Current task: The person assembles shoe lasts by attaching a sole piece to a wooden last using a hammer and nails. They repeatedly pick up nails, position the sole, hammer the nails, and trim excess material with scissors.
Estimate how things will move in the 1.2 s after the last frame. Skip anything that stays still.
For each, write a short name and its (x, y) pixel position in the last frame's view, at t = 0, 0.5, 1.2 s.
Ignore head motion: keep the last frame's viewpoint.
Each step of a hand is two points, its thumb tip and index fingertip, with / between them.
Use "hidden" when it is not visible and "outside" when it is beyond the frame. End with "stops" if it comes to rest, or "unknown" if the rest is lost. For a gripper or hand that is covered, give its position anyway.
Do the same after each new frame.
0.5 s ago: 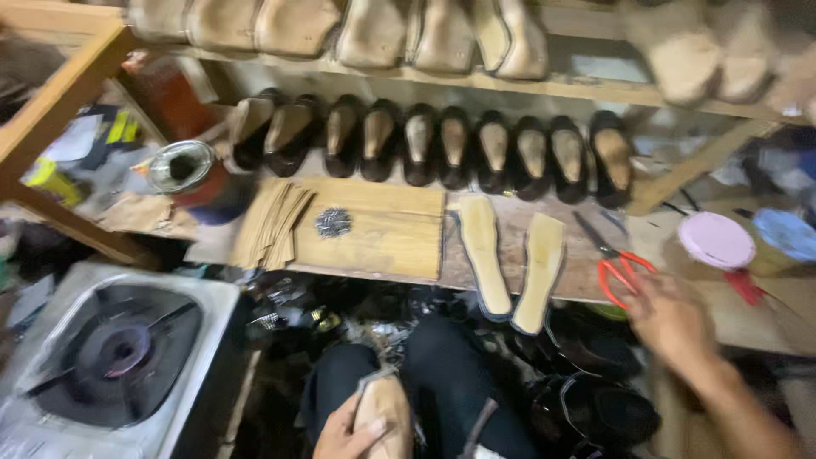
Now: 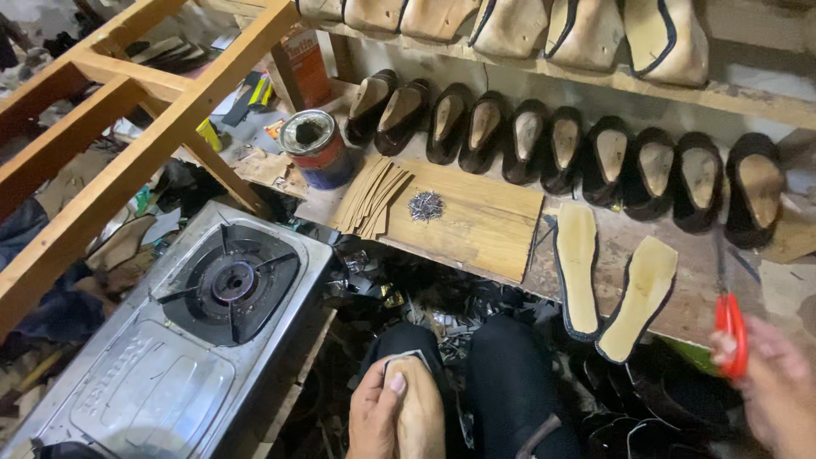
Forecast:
red-handled scissors: (727, 316) (474, 437) (488, 436)
wooden shoe last with sole piece: (416, 408) (421, 416) (442, 432)
left hand: (400, 376)/(408, 358) (392, 394)/(402, 366) (411, 416)/(422, 385)
right hand: (716, 348)/(727, 323) (486, 452)/(492, 430) (496, 452)/(493, 424)

